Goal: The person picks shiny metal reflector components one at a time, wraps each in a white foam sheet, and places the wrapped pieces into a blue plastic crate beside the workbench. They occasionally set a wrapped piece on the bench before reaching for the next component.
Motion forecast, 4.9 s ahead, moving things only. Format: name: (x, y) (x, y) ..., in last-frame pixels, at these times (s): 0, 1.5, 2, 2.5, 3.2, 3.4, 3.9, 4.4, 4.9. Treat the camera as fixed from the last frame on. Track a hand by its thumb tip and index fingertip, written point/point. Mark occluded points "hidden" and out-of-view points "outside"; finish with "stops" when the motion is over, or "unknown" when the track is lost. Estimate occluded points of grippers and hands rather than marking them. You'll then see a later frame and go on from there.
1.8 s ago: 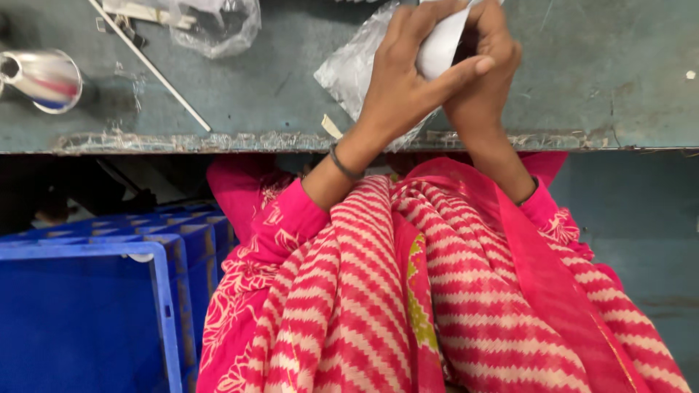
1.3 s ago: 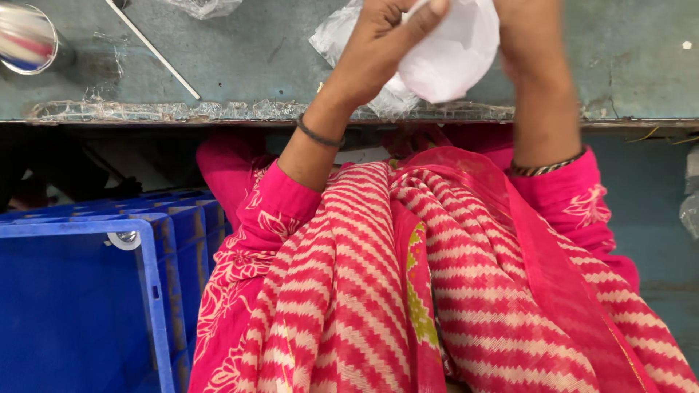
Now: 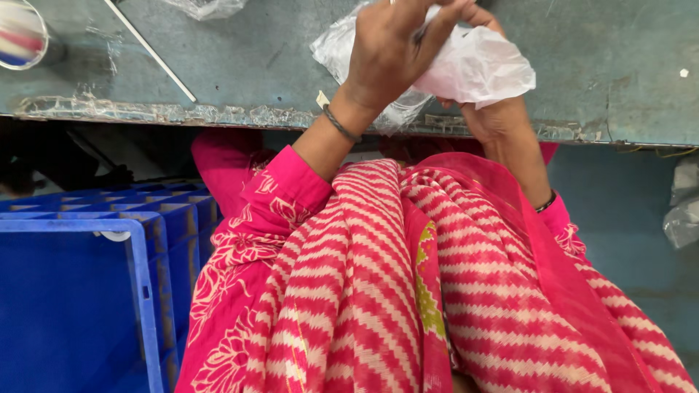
shiny metal reflector cup: hidden (536, 16) (526, 35) (526, 35) (526, 35) (526, 37) (390, 63) (356, 64) (372, 58)
white wrapping sheet: (472, 66) outside hidden hidden hidden hidden hidden hidden hidden
large clear bag of wrappers: (205, 7) (205, 7) (205, 7) outside outside stops
left hand: (457, 11)/outside outside unknown
right hand: (472, 35)/(462, 11) (535, 23)/outside outside outside (512, 43)/outside (487, 54)/outside (418, 109)/(409, 67) (432, 118)/(403, 69) (434, 109)/(411, 73)

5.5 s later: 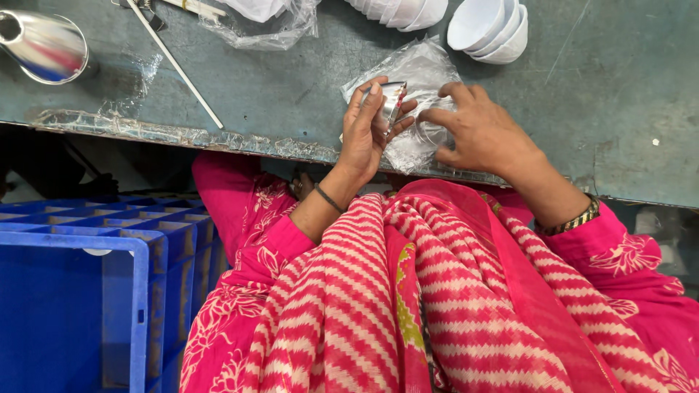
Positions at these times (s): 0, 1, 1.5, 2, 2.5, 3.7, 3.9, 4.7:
shiny metal reflector cup: (382, 107) (404, 122) (431, 138) (432, 138) (433, 129) (494, 154) (498, 153) (491, 141)
clear round lens: (434, 124) (435, 129) (459, 146) (457, 141) (458, 129) (488, 153) (491, 158) (484, 145)
left hand: (374, 88)/(385, 80) (409, 112)/(401, 91) (437, 152)/(435, 107) (438, 152)/(439, 110) (440, 141)/(440, 95) (481, 163)/(484, 132) (491, 166)/(493, 140) (469, 156)/(463, 108)
right hand: (441, 152)/(424, 117) (426, 155)/(442, 94) (452, 189)/(474, 115) (443, 184)/(460, 112) (444, 171)/(462, 94) (510, 149)/(511, 121) (512, 166)/(512, 141) (525, 137)/(501, 109)

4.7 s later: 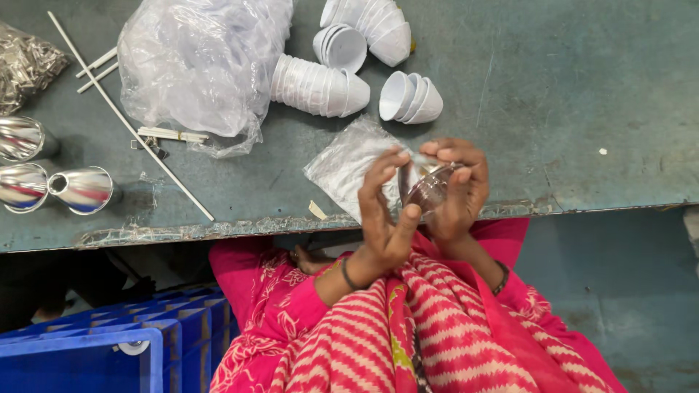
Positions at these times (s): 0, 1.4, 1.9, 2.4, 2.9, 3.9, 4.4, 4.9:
shiny metal reflector cup: (428, 186) (271, 170) (164, 150) (84, 136) (73, 140) stops
small clear plastic pouch: (352, 166) (352, 166) (352, 166) (357, 166) (369, 164) (250, 177) hidden hidden
large clear bag of wrappers: (202, 66) (202, 66) (202, 66) (202, 66) (202, 66) (202, 66) (229, 107) (234, 83)
left hand: (418, 201)/(397, 164) (301, 165)/(274, 119) unknown
right hand: (464, 175)/(443, 155) (360, 172)/(363, 109) (491, 154)/(502, 126) (431, 181)/(428, 163) (412, 198)/(398, 155) (411, 146)/(405, 151) (287, 75)/(298, 74) (304, 90)/(308, 92)

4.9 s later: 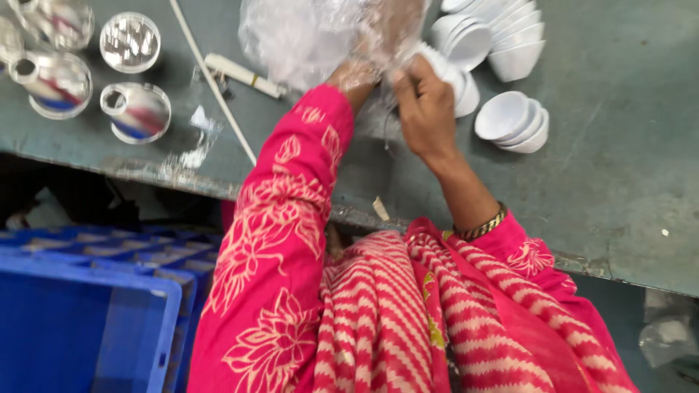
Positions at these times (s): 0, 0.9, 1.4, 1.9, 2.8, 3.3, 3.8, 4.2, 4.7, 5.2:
shiny metal reflector cup: hidden hidden hidden hidden hidden (389, 205) (363, 138) (351, 207) (419, 168) (438, 206)
white wrapping sheet: (502, 116) (493, 98) (417, 196) (405, 193) (408, 196) (245, 142) (393, 47) hidden hidden hidden
large clear bag of wrappers: (322, 38) (313, 91) (313, 91) (313, 91) (313, 91) (313, 91) (289, 77) (319, 44) (335, 111) (335, 111)
left hand: (398, 57)/(411, 7) (340, 141)/(349, 132) (428, 205)/(432, 168) (395, 182)/(394, 150) (383, 168)/(382, 181) (228, 149)/(200, 127) (382, 40)/(378, 40) (406, 35)/(407, 33) (371, 162)/(380, 119) (427, 211)/(439, 170)
right hand: (393, 71)/(393, 73) (477, 115)/(481, 110) (388, 216)/(398, 186) (383, 218)/(397, 207) (415, 199)/(414, 172) (398, 182)/(387, 170) (369, 122)/(366, 109) (358, 183)/(345, 171) (427, 152)/(420, 148) (467, 128)/(464, 122)

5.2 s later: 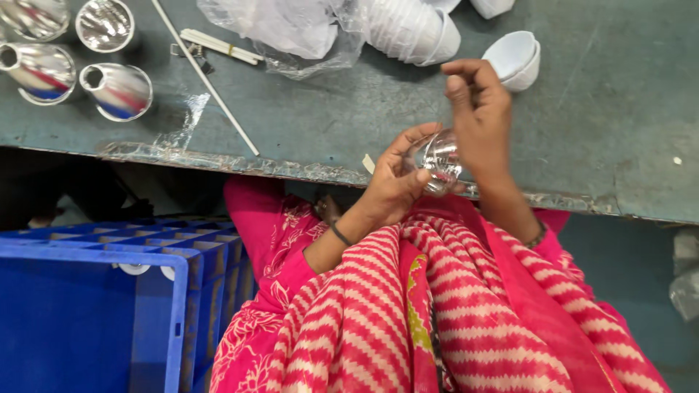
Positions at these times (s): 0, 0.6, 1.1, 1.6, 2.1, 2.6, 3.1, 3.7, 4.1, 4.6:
shiny metal reflector cup: (434, 162) (435, 166) (429, 161) (430, 164) (430, 164) (433, 161) (434, 160) (453, 156) (443, 161) (426, 155)
clear round lens: (444, 170) (447, 165) (450, 164) (449, 167) (450, 167) (452, 165) (454, 163) (457, 159) (452, 168) (432, 166)
left hand: (421, 167)/(432, 126) (422, 168)/(438, 127) (436, 177)/(442, 126) (438, 179)/(444, 130) (438, 176)/(446, 131) (440, 174)/(448, 130) (441, 171)/(449, 127) (451, 183)/(450, 126) (456, 180)/(451, 150) (440, 175)/(429, 152)
right hand: (454, 75)/(452, 70) (446, 190)/(429, 136) (448, 207)/(450, 143) (445, 206)/(447, 141) (447, 206)/(449, 142) (447, 203)/(450, 138) (448, 199)/(451, 135) (449, 185)/(449, 153) (471, 169)/(462, 138) (455, 160)/(447, 143)

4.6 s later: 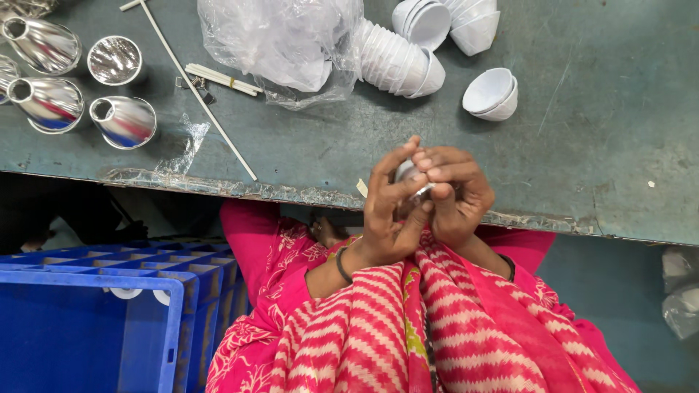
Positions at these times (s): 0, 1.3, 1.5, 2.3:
shiny metal reflector cup: (416, 180) (447, 150) (434, 169) hidden
left hand: (429, 198)/(419, 177) (452, 181)/(447, 134) (433, 187)/(420, 132) unknown
right hand: (442, 185)/(435, 168) (481, 126)/(462, 117) (467, 122)/(446, 118) (447, 133)/(443, 126)

